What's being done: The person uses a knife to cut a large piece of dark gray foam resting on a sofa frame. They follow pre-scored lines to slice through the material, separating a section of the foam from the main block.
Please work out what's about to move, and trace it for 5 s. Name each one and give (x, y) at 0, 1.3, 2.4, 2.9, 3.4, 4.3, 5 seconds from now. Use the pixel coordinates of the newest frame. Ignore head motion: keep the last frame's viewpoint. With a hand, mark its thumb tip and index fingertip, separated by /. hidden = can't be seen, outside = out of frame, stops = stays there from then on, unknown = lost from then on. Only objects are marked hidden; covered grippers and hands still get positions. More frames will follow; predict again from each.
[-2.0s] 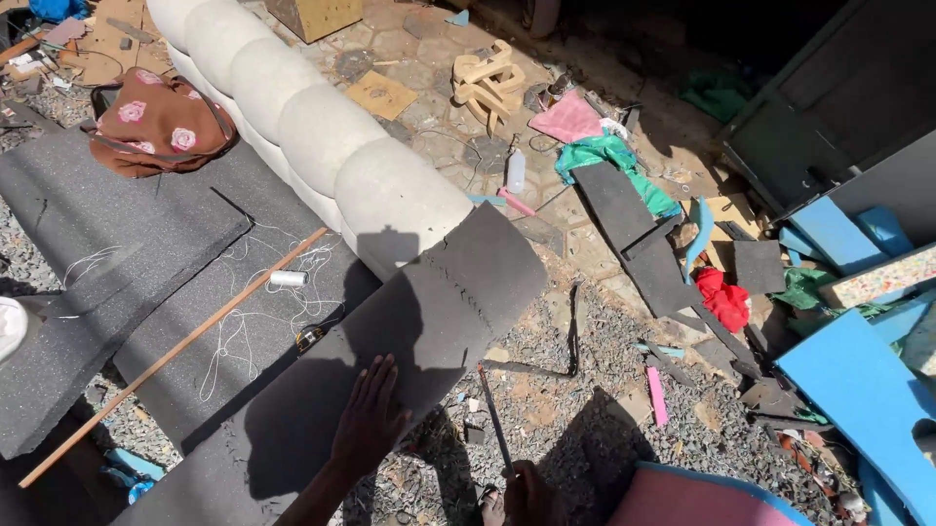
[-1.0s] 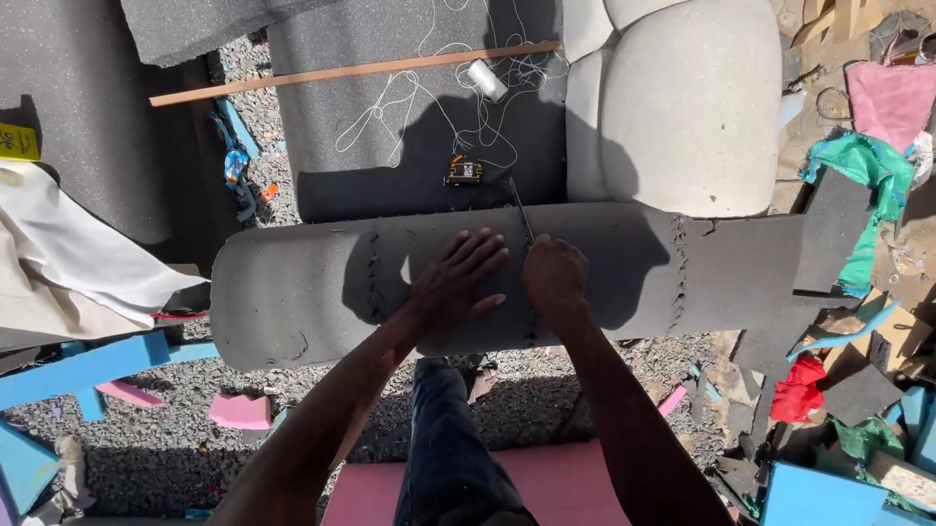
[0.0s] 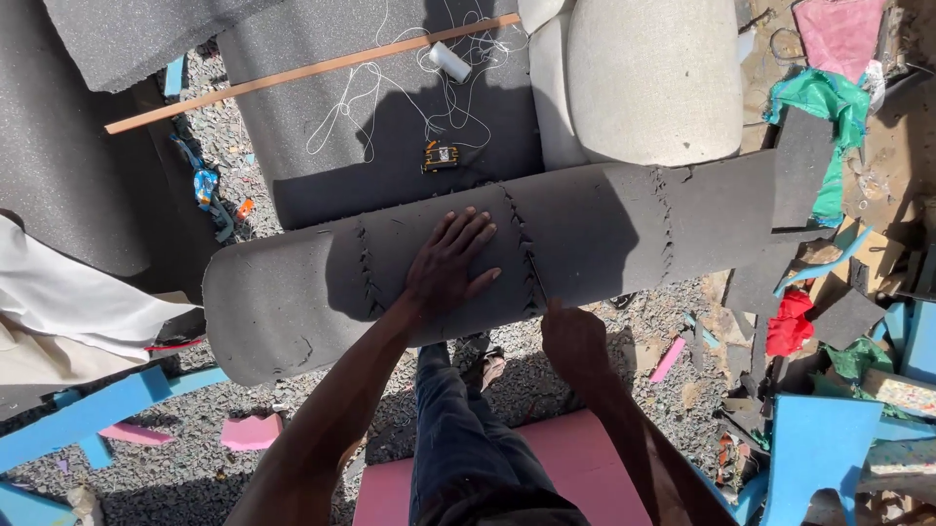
long thin knife: (538, 282) (538, 352) (533, 392) (483, 323) (484, 286) stops
left hand: (501, 270)/(495, 227) (543, 276)/(537, 241) (528, 258)/(518, 240) (602, 292)/(633, 284) (603, 282)/(631, 281) (616, 304)/(631, 291) (634, 308)/(642, 297)
right hand: (547, 319)/(557, 313) (536, 370)/(543, 356) (550, 458)/(544, 437) (486, 329)/(484, 321) (482, 291)/(484, 283) stops

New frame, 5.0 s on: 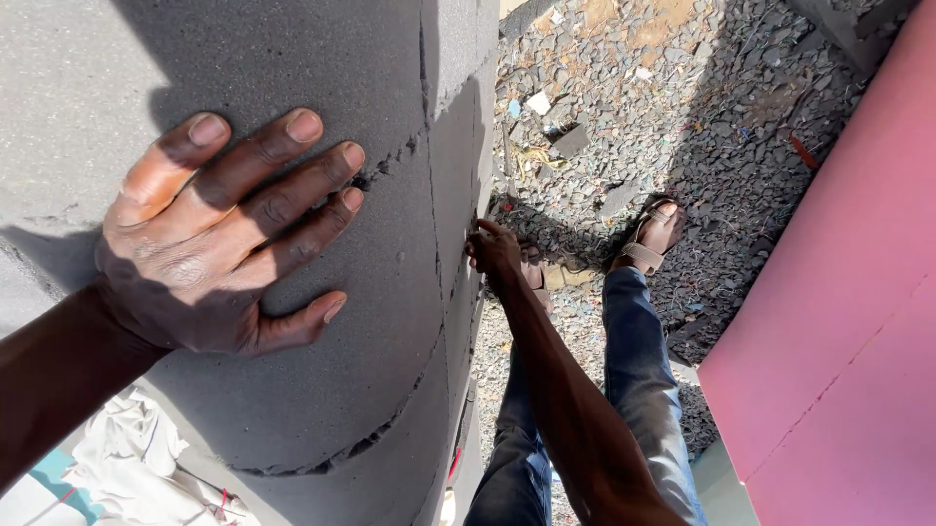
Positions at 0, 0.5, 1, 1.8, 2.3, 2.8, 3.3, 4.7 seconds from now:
long thin knife: (474, 222) (469, 259) (447, 301) (390, 386) (311, 477) outside outside (481, 40)
left hand: (331, 288)/(356, 182) (328, 286)/(335, 183) (321, 281)/(322, 170) (293, 275)/(294, 158) (273, 281)/(285, 162) (274, 161)/(270, 141) (290, 276)/(289, 146) outside
right hand: (473, 234)/(473, 219) (460, 278)/(462, 256) (443, 314)/(440, 290) (388, 383)/(391, 351) (291, 508)/(337, 443) outside outside (478, 49)/(484, 47)

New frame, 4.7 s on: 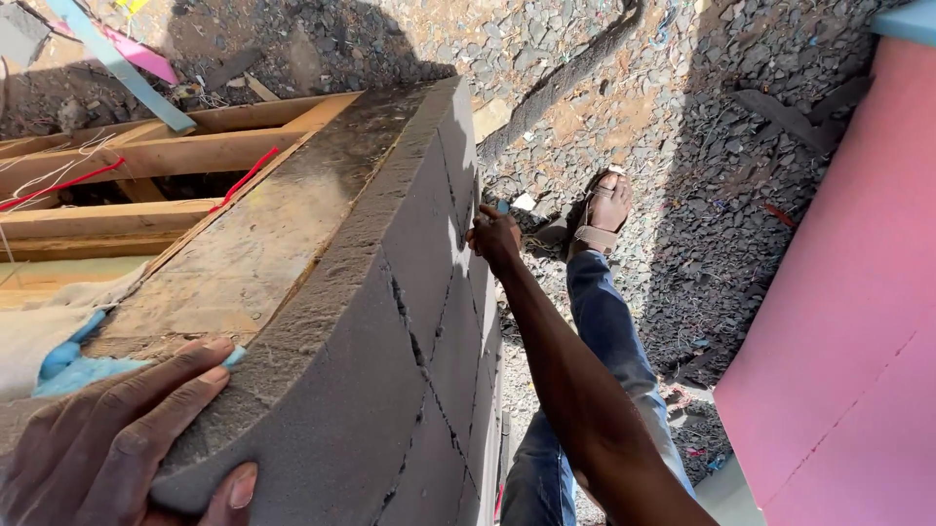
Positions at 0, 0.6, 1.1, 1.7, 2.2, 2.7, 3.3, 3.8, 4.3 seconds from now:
long thin knife: (475, 205) (468, 222) (460, 269) (445, 321) (438, 351) (428, 498) outside outside outside
left hand: (243, 450)/(217, 364) (247, 454)/(229, 370) (234, 466)/(213, 379) (204, 473)/(166, 403) (204, 473)/(157, 417) (155, 502)/(120, 446) (187, 484)/(113, 434) (196, 466)/(121, 421) (146, 507)/(109, 426)
right hand: (474, 217)/(478, 205) (468, 233)/(472, 219) (461, 274)/(464, 253) (450, 329)/(448, 304) (436, 361)/(438, 336) (421, 513)/(426, 460) outside/(369, 525) outside outside

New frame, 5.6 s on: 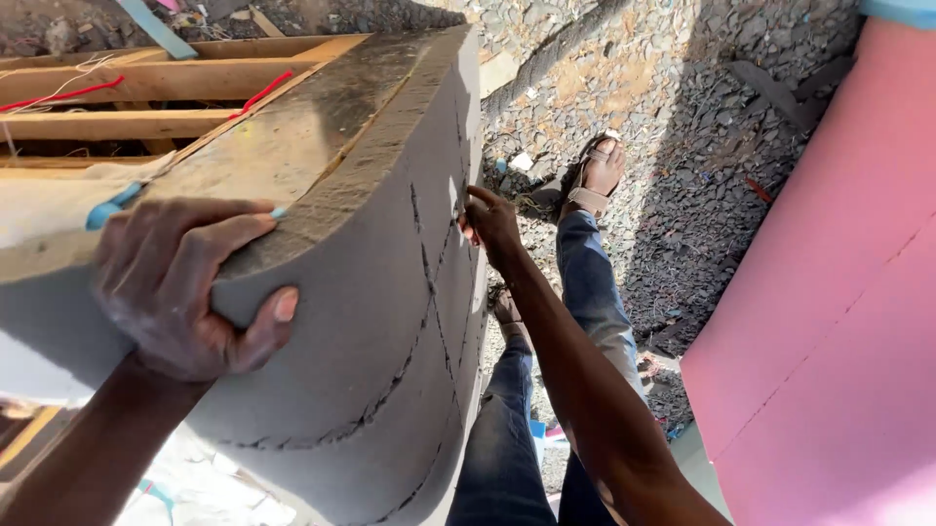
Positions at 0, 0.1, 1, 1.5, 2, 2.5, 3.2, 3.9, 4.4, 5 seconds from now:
long thin knife: (467, 205) (459, 240) outside (123, 437) (101, 416) (184, 329) (251, 281) (301, 217) (283, 246) (277, 256)
left hand: (287, 291)/(261, 226) (283, 289)/(255, 229) outside (137, 515)/(106, 471) (137, 496)/(125, 452) (128, 498)/(128, 449) (162, 467)/(182, 436) (278, 179)/(297, 171) (230, 254)/(255, 235) (285, 189)/(306, 190)
right hand: (465, 204)/(466, 190) (460, 243)/(454, 226) outside (169, 505)/(194, 475) (80, 454)/(95, 422) (163, 333)/(174, 321) (239, 282)/(236, 282) (305, 236)/(300, 212) (272, 270)/(281, 241) (266, 282)/(276, 257)

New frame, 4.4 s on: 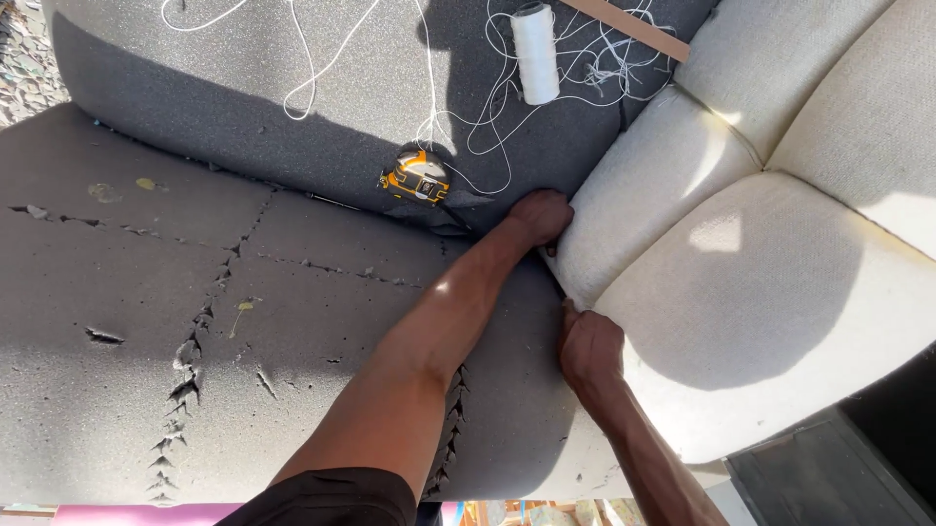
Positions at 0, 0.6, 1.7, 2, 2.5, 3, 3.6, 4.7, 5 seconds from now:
long thin knife: (559, 283) (556, 276) (556, 262) (557, 261) (567, 294) (570, 309) (571, 297) (590, 324) (586, 319)
left hand: (582, 218)/(572, 227) (568, 226)/(554, 234) (567, 225)/(554, 233) (567, 228)/(555, 236) (562, 235)/(554, 246) (550, 269)/(549, 270) (571, 345)/(562, 320) (603, 451)/(588, 397) (604, 460)/(589, 408)
right hand: (571, 335)/(568, 303) (568, 329)/(566, 305) (559, 296)/(566, 293) (564, 302)/(562, 284) (570, 328)/(569, 299) (575, 342)/(578, 334) (578, 332)/(581, 324) (608, 359)/(606, 351) (599, 342)/(596, 329)

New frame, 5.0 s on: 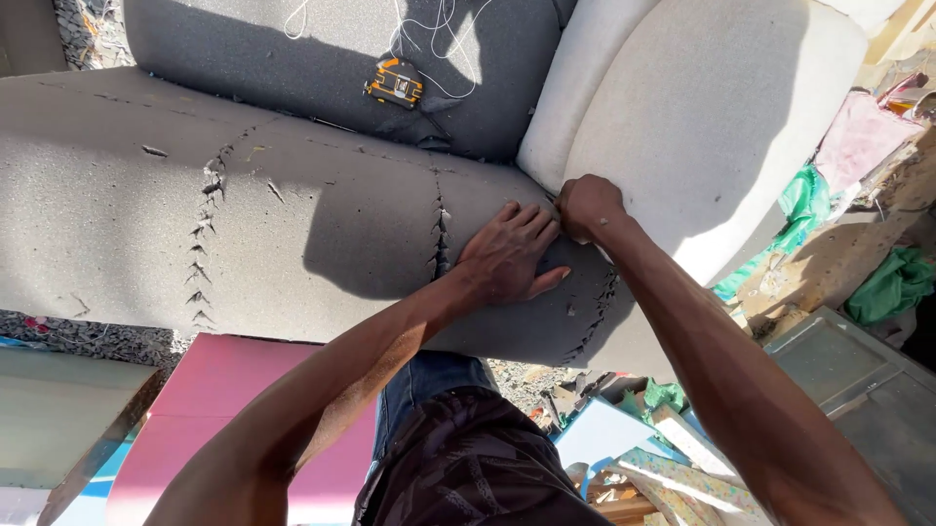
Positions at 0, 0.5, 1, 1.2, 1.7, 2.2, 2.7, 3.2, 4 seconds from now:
long thin knife: (554, 203) (560, 211) (578, 238) (603, 260) (621, 280) (628, 306) (601, 326) (598, 358) (628, 465)
left hand: (567, 271)/(550, 236) (570, 279)/(566, 248) (582, 299)/(589, 273) (586, 302)/(588, 275) (583, 309)/(590, 286) (587, 334)/(603, 313) (584, 336)/(595, 315) (632, 339)/(620, 322) (632, 301)/(636, 320)
right hand: (569, 220)/(566, 213) (574, 230)/(568, 231) (586, 241)/(571, 239) (608, 265)/(594, 256) (632, 301)/(621, 291) (650, 338)/(630, 317) (610, 380)/(602, 365) (594, 402)/(595, 376) outside/(604, 518)

